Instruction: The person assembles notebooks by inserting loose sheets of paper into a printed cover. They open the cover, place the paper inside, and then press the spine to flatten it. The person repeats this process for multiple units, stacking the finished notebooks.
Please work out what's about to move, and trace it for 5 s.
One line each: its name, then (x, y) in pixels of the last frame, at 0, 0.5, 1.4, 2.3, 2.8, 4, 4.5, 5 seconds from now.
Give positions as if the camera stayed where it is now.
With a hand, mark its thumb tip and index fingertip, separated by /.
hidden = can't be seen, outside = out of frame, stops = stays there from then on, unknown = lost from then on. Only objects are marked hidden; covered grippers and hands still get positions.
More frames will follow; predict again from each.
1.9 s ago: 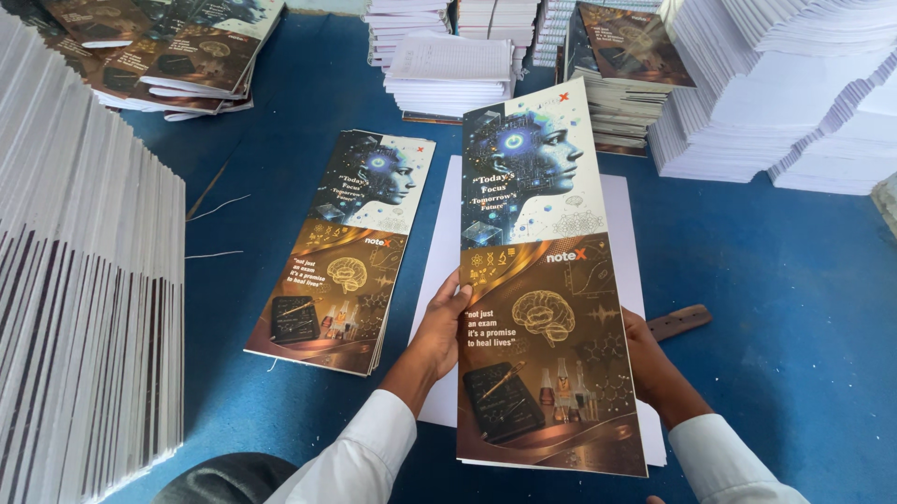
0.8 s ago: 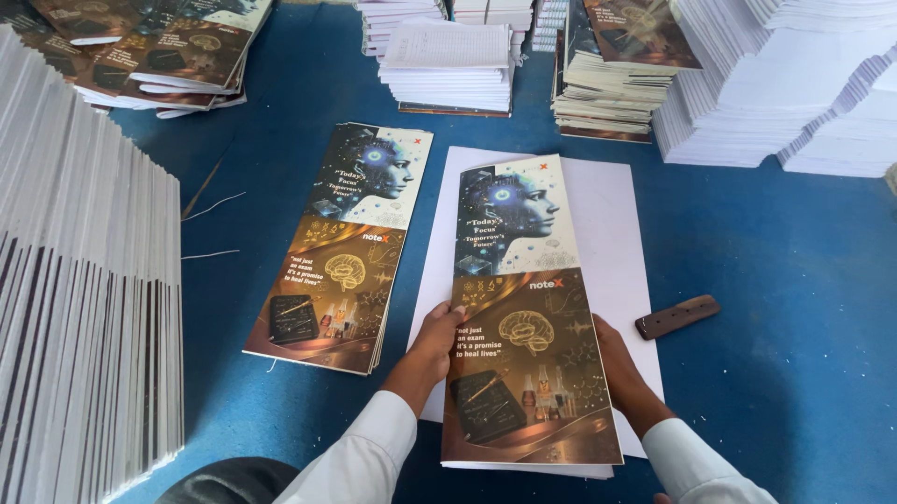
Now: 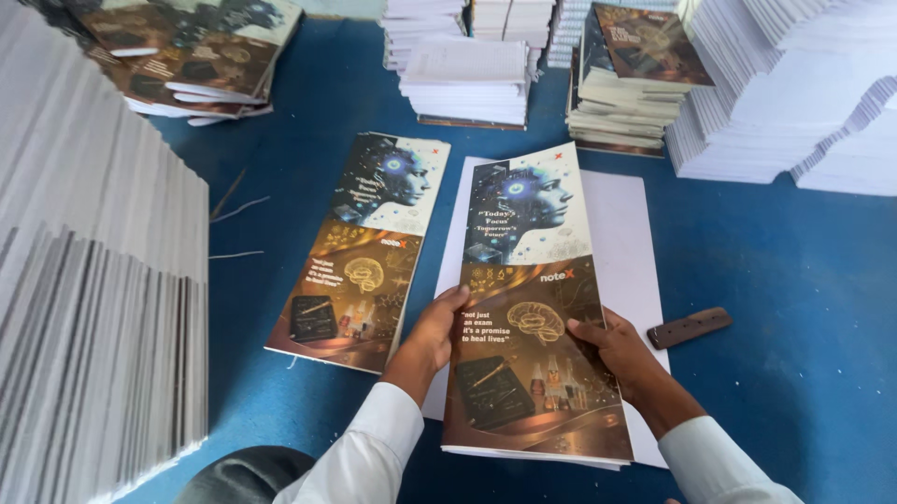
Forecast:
assembled notebook with printed cover: (531, 291) (483, 236) outside outside outside hidden hidden hidden
bundle of white paper sheets: (625, 273) (625, 273) (625, 273) (625, 273) (625, 273) (625, 273) (560, 305) (563, 300)
left hand: (464, 285)/(477, 285) (387, 298)/(391, 309) (325, 288)/(319, 281) (340, 308)/(334, 295) (343, 315)/(339, 298) (431, 363)/(397, 340) (440, 360)/(399, 335) (440, 350)/(427, 339)
right hand: (571, 324)/(568, 318) (550, 261)/(540, 249) outside outside outside (548, 353)/(557, 337) (622, 363)/(623, 337) (633, 352)/(637, 326)

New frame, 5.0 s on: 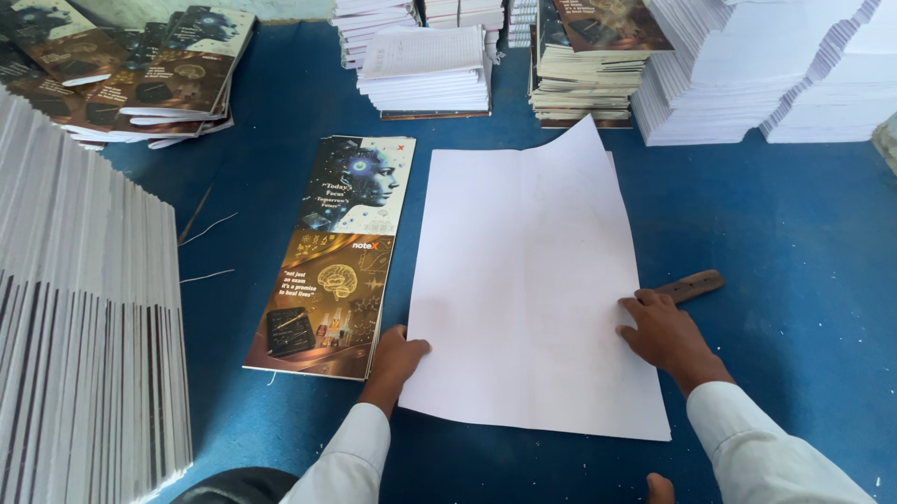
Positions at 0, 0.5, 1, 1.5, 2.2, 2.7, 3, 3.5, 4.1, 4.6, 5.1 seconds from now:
bundle of white paper sheets: (526, 280) (529, 283) (528, 283) (529, 282) (533, 283) (531, 284) (531, 282) (529, 280) (484, 284) (464, 276) (460, 275)
left hand: (428, 345)/(416, 335) (431, 349)/(425, 338) (432, 344)/(417, 332) (436, 340)/(410, 329) (438, 336)/(411, 329) (437, 337)/(409, 328) (436, 336)/(407, 326) (437, 335)/(413, 326) (442, 334)/(423, 330) (442, 330)/(427, 331) (425, 307)/(423, 312)
right hand: (624, 327)/(626, 300) (625, 317)/(649, 316) (617, 312)/(655, 313) (617, 313)/(652, 316) (623, 313)/(657, 316) (622, 315)/(652, 322) (622, 310)/(643, 321) (618, 281)/(626, 285) (519, 266)/(530, 261) (455, 294)/(463, 292) (442, 305)/(448, 315)

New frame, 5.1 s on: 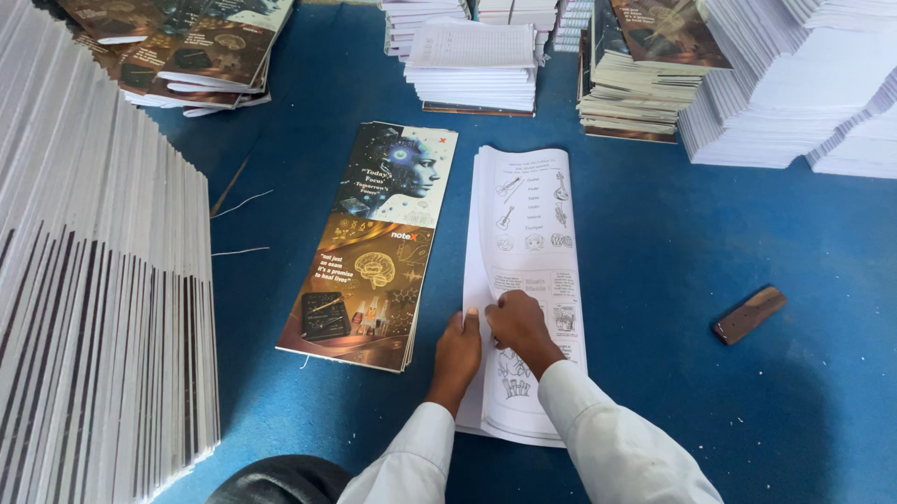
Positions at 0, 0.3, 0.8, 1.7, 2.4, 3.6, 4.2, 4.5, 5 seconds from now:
bundle of white paper sheets: (521, 280) (523, 283) (527, 286) (537, 302) (533, 301) (533, 293) stops
left hand: (472, 308)/(465, 313) (481, 318)/(462, 314) (480, 327)/(455, 307) (483, 321)/(470, 309) (484, 330)/(473, 302) (531, 348)/(531, 316) (531, 348)/(529, 315) (525, 362)/(525, 327) (532, 369)/(528, 337)
right hand: (490, 308)/(494, 318) (512, 300)/(510, 302) (567, 304)/(568, 307) (576, 327)/(586, 309) (577, 329)/(597, 306) (555, 287)/(575, 260) (553, 233)/(574, 210) (553, 206)/(572, 186) (553, 225)/(580, 203)

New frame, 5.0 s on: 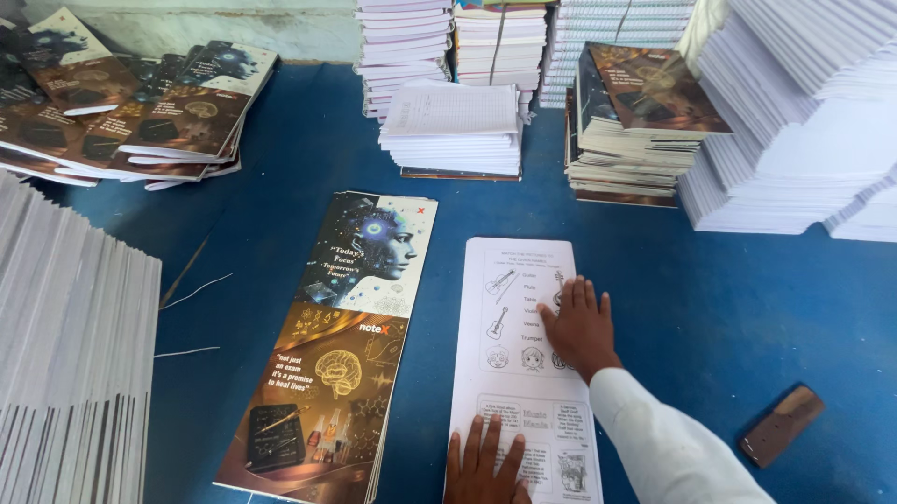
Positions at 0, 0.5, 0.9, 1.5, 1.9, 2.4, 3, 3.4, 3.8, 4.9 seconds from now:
bundle of white paper sheets: (521, 385) (523, 396) (520, 405) (527, 392) (561, 335) (523, 363) (597, 437) (608, 441) (609, 456) (759, 354)
left hand: (524, 481)/(518, 440) (526, 488)/(519, 441) (524, 489)/(519, 443) (535, 491)/(515, 443) (483, 419)/(494, 425) (390, 387)/(485, 380) (510, 489)/(515, 449) (534, 491)/(533, 448) (553, 484)/(557, 462) (621, 401)/(599, 352)
right hand: (542, 306)/(570, 279) (539, 387)/(574, 352) (557, 393)/(578, 369) (559, 356)/(560, 351) (573, 298)/(572, 279) (707, 345)/(663, 322) (684, 479)/(686, 443) (670, 433)/(692, 433) (659, 434)/(665, 421) outside/(862, 323)

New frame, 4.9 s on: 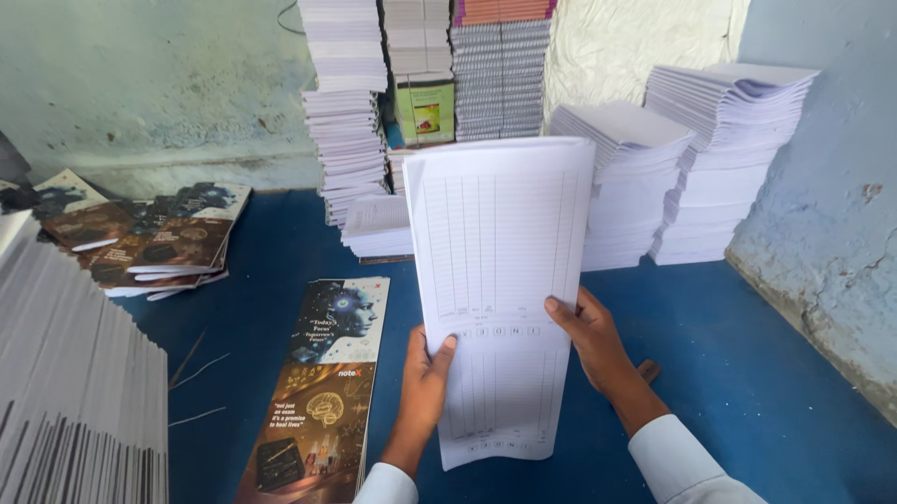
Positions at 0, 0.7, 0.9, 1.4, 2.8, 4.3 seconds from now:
bundle of white paper sheets: (500, 308) (501, 336) (504, 315) (507, 321) (753, 333) outside
left hand: (451, 338)/(447, 324) (449, 336)/(449, 317) (452, 319)/(451, 302) (455, 318)/(452, 307) (472, 331)/(466, 311) (438, 466)/(419, 440)
right hand: (547, 302)/(540, 291) (528, 334)/(528, 324) (534, 313)/(534, 306) (531, 317)/(532, 301) (660, 362)/(664, 354) outside

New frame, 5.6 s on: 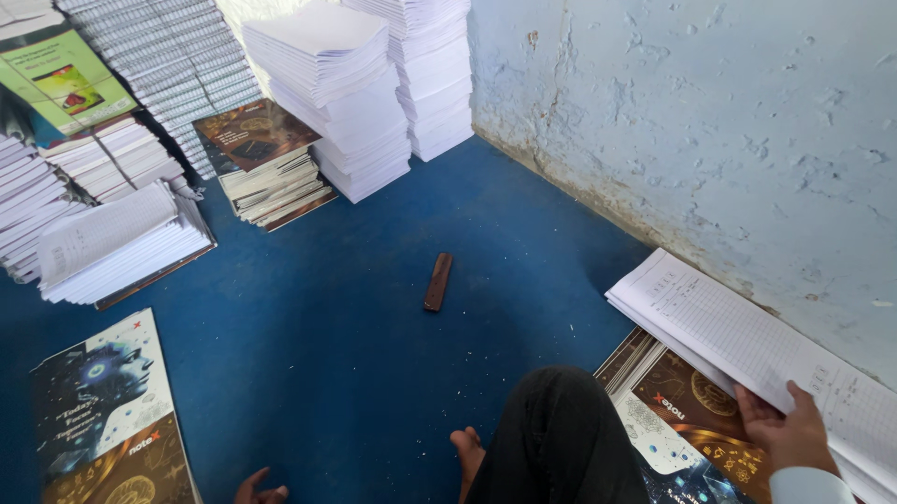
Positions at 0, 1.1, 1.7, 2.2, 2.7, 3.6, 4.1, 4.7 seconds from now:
bundle of white paper sheets: (778, 357) (570, 312) (570, 312) (570, 312) (570, 312) (570, 312) (570, 312) hidden
stack of printed notebook covers: (115, 437) (104, 453) (110, 453) (123, 446) (131, 437) (127, 416) (174, 393) (156, 385)
left hand: (289, 453)/(262, 439) outside outside outside outside (134, 477)/(105, 466) (224, 481)/(197, 459) (255, 470)/(184, 453)
right hand: (793, 376)/(772, 380) (528, 220)/(519, 226) (392, 297)/(403, 296) (389, 303)/(401, 298) (378, 312)/(387, 310) (359, 347)/(376, 334) (342, 356)/(359, 344) (166, 410)/(210, 361)

